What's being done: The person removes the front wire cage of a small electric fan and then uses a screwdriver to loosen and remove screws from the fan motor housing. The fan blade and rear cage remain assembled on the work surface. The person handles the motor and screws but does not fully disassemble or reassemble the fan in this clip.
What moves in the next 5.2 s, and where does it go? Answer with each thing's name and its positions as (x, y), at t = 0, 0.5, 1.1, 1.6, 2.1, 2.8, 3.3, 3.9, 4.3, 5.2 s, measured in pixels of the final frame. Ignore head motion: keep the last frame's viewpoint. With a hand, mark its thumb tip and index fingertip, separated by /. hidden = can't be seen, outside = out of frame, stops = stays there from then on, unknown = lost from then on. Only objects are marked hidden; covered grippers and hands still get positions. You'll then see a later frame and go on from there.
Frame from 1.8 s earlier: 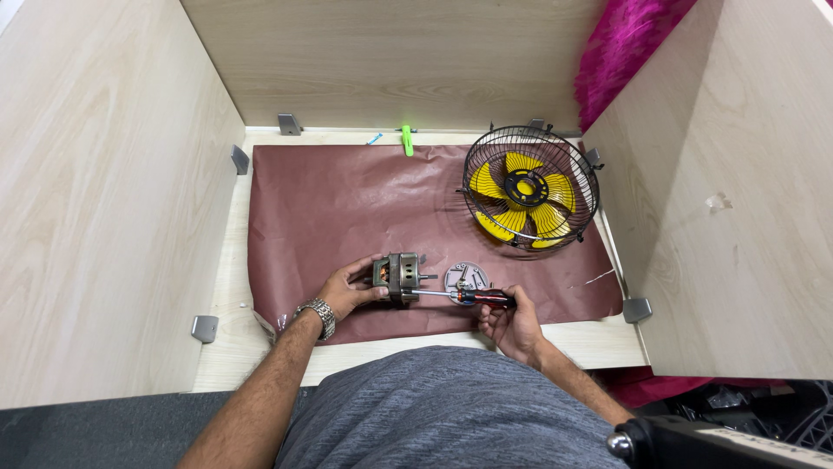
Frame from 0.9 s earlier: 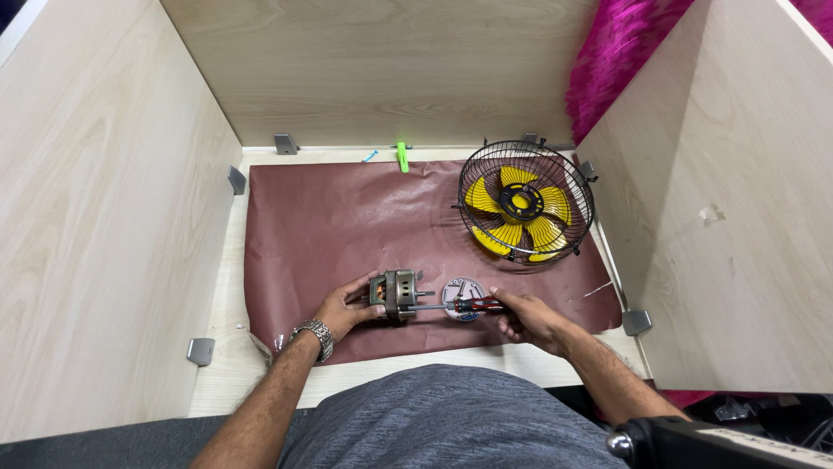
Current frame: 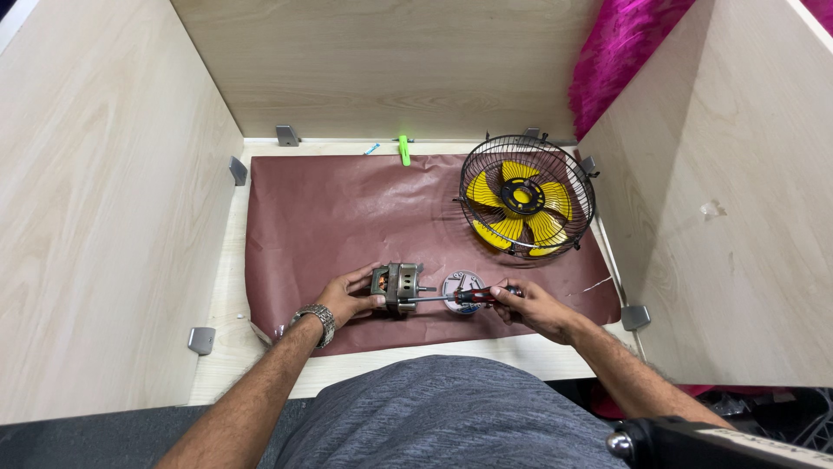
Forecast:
right hand: (493, 289)/(493, 301) (492, 291)/(486, 289) (500, 275)/(489, 269) (492, 286)/(490, 266) (497, 285)/(486, 295) (502, 273)/(489, 268) (505, 274)/(494, 281) (503, 271)/(486, 292) (499, 282)/(496, 271) (513, 269)/(498, 265)

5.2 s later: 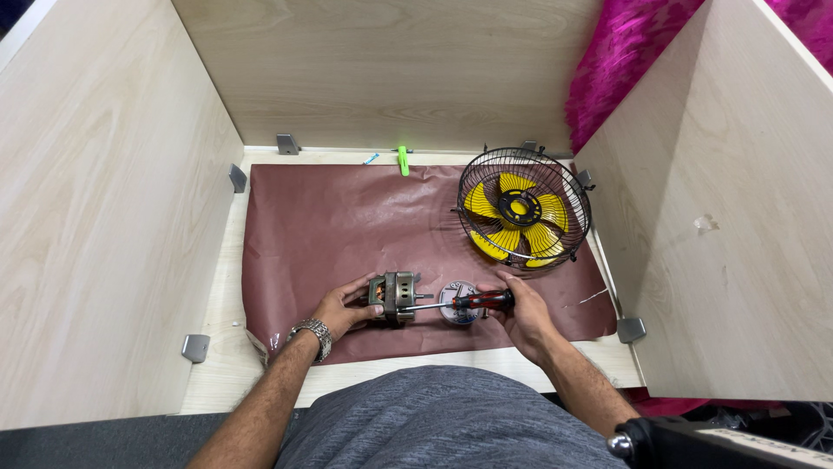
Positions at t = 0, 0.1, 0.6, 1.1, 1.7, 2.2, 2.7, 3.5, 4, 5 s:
right hand: (512, 277)/(497, 272) (509, 285)/(496, 278) (495, 284)/(492, 272) (490, 290)/(490, 275) (495, 291)/(496, 277) (501, 286)/(493, 286) (486, 299)/(490, 288) (504, 289)/(491, 280) (490, 289)/(487, 278) (504, 289)/(495, 281)

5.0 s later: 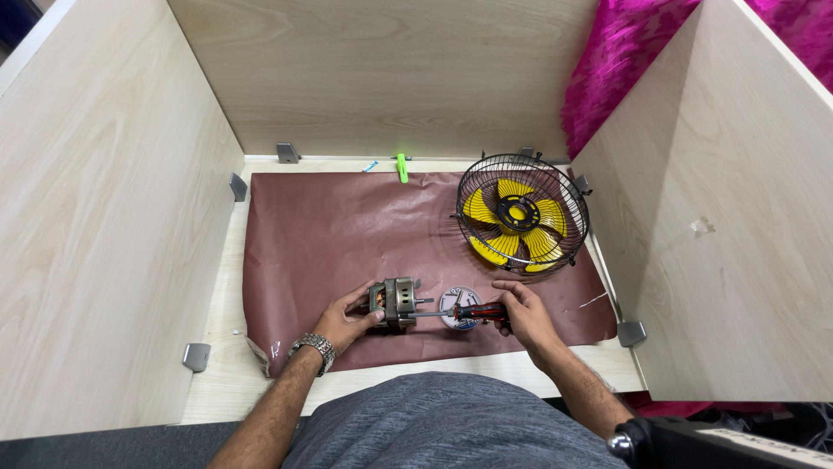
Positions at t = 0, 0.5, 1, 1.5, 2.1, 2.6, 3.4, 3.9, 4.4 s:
red and black screwdriver: (462, 311) (461, 313) (461, 313) (458, 315) (461, 313) (461, 313) (470, 316) (473, 316) (488, 310)
right hand: (504, 294)/(494, 286) (501, 297)/(491, 291) (502, 297)/(489, 292) (500, 299)/(486, 296) (503, 299)/(488, 296) (503, 298)/(489, 296) (513, 304)/(497, 298) (518, 305)/(501, 299) (531, 309)/(517, 299)

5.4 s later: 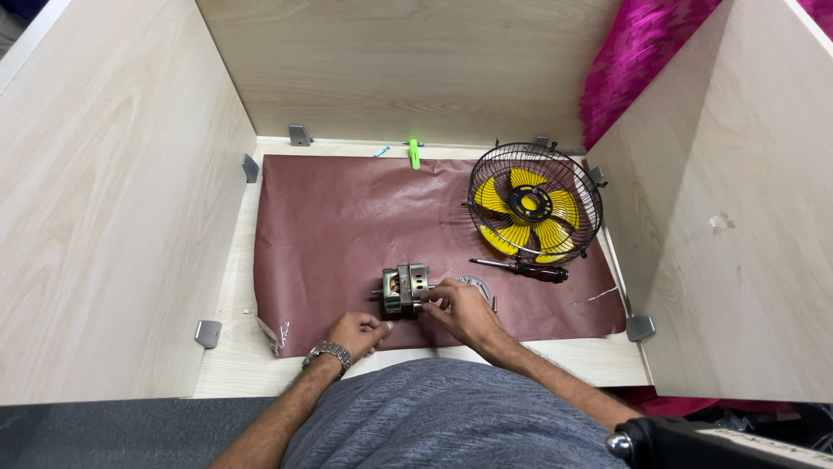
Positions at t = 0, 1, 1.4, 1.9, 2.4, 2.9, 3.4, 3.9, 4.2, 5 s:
metal fan motor: (405, 289) (405, 289) (405, 289) (405, 289) (402, 280) (404, 276) (405, 292) (395, 297) (393, 304) (393, 304)
long metal screw: (422, 304) (463, 314) (485, 311) (491, 309) stops
left hand: (390, 327)/(383, 334) (397, 320)/(391, 318) (389, 323)/(389, 313) (445, 331)/(448, 320) (413, 280)/(412, 261) (417, 290)/(403, 249) (416, 320)/(403, 271) (395, 307)/(382, 278) (393, 319)/(381, 290) (373, 298)/(373, 282)
right hand: (426, 309)/(423, 297) (466, 314)/(467, 310) (477, 318)/(477, 313) (456, 321)/(439, 331) (476, 296)/(465, 300) (487, 282)/(480, 284) (526, 314)/(535, 299) (516, 303)/(529, 275) (507, 308)/(515, 285) (540, 293)/(552, 269)

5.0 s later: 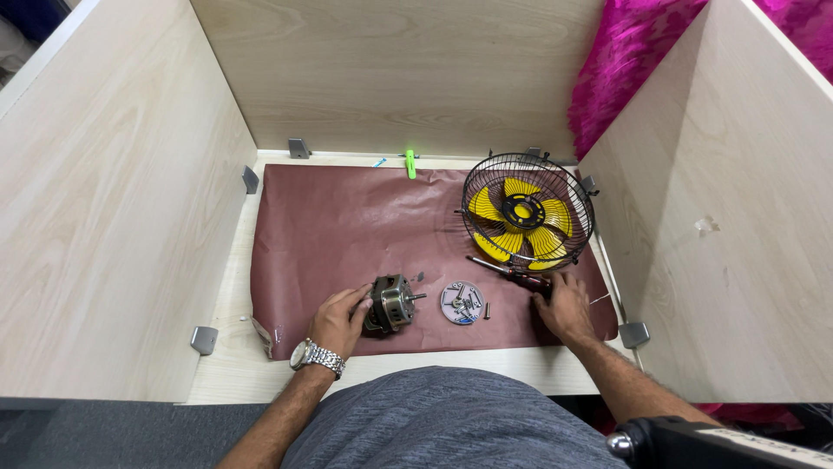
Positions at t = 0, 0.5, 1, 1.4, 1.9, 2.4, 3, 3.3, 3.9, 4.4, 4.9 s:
red and black screwdriver: (512, 274) (524, 292) (487, 279) (456, 293) (462, 294) (469, 294) (465, 296) (464, 297) (465, 296) (463, 298) (463, 303)
left hand: (369, 299)/(369, 284) (367, 305)/(369, 289) (369, 299)/(370, 286) (365, 302)/(365, 292) (383, 301)/(383, 288) (388, 298)/(393, 287) (384, 302)/(387, 292) stops
right hand: (535, 297)/(547, 274) (549, 309)/(544, 313) (536, 266)/(536, 285) (492, 279)/(496, 300) (504, 283)/(508, 304) (508, 284)/(508, 301) (500, 282)/(498, 301) (501, 291)/(498, 301) (500, 294)/(492, 282) (500, 282)/(497, 271) (496, 295)/(491, 278)

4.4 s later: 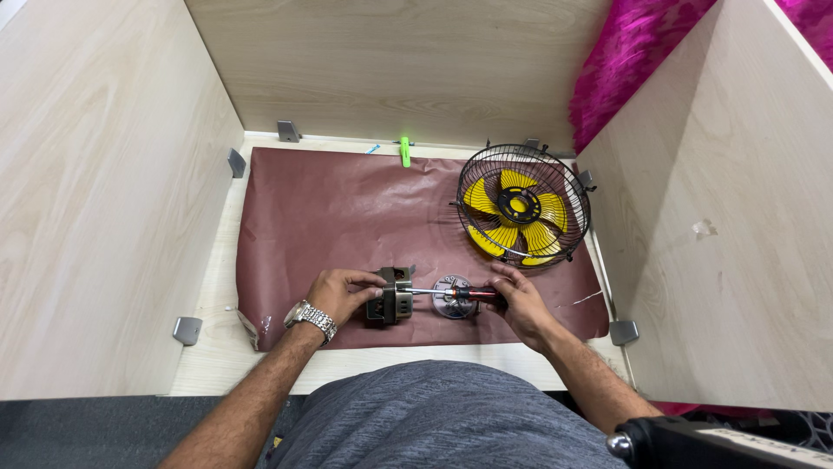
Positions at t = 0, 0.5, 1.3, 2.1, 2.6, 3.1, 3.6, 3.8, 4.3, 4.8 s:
metal fan motor: (389, 296) (388, 299) (390, 300) (390, 312) (389, 313) (388, 313) (389, 313) (390, 311) (392, 307) (392, 300)
red and black screwdriver: (458, 293) (458, 298) (462, 287) (461, 309) (461, 322) (462, 324) (462, 316) (460, 314) (461, 311) (463, 305)
left hand: (377, 294)/(381, 284) (377, 296)/(379, 285) (379, 300)/(381, 290) (380, 332)/(383, 321) (379, 331)/(382, 319) (379, 331)/(381, 321) (379, 331)/(381, 321) (380, 329)/(381, 320) (381, 322)/(384, 312) (381, 316)/(383, 304)
right hand: (496, 277)/(492, 266) (491, 291)/(487, 273) (505, 268)/(491, 266) (497, 284)/(484, 272) (507, 305)/(494, 299) (492, 306)/(490, 302) (499, 294)/(490, 285) (496, 294)/(491, 279) (497, 293)/(487, 289) (497, 288)/(491, 295)

